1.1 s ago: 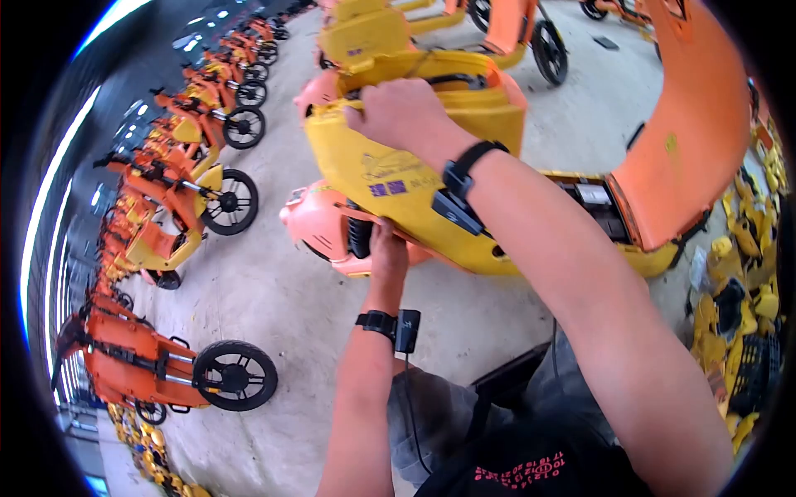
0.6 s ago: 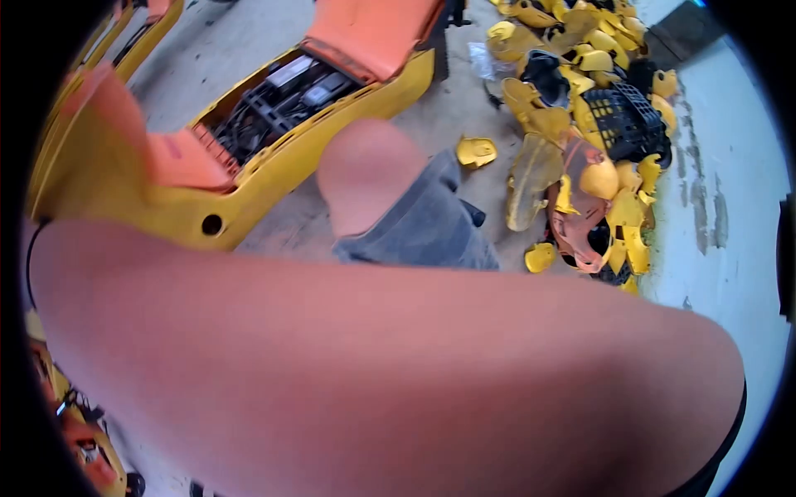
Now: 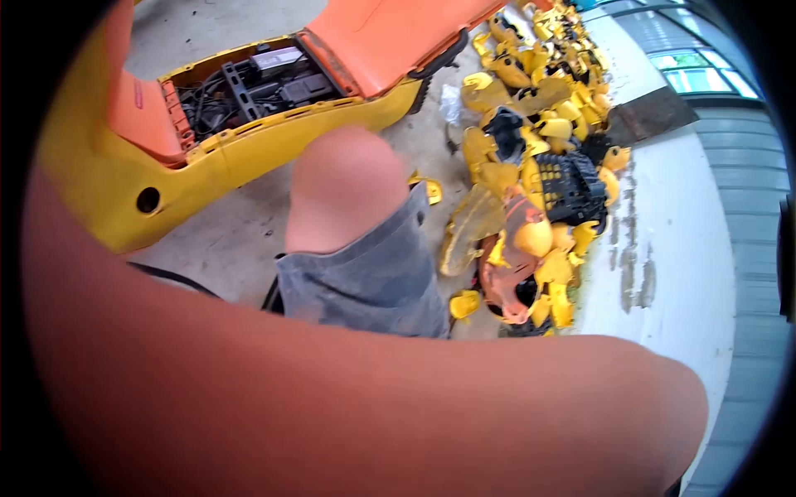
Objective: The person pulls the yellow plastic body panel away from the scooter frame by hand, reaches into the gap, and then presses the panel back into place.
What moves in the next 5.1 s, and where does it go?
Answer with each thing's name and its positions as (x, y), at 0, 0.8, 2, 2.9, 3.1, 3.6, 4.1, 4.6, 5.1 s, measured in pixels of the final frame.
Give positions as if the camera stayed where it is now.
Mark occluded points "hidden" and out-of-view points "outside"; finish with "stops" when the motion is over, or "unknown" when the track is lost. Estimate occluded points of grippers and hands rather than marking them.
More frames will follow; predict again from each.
yellow plastic scooter body panel with logo: (77, 149) hidden hidden (70, 162) (76, 147) (74, 145) (77, 141) (78, 134) (81, 130)

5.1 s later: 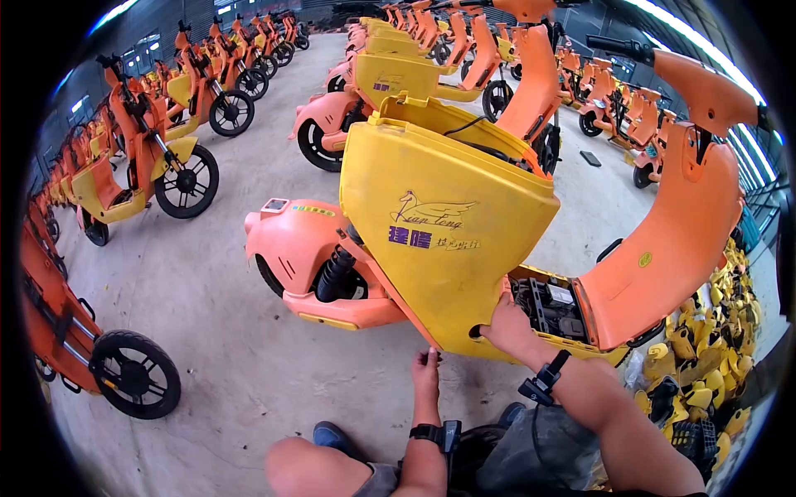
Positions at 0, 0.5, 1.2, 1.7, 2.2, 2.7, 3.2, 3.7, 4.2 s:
yellow plastic scooter body panel with logo: (453, 241) (455, 241) (458, 240) (468, 235) (451, 241) (437, 242) stops

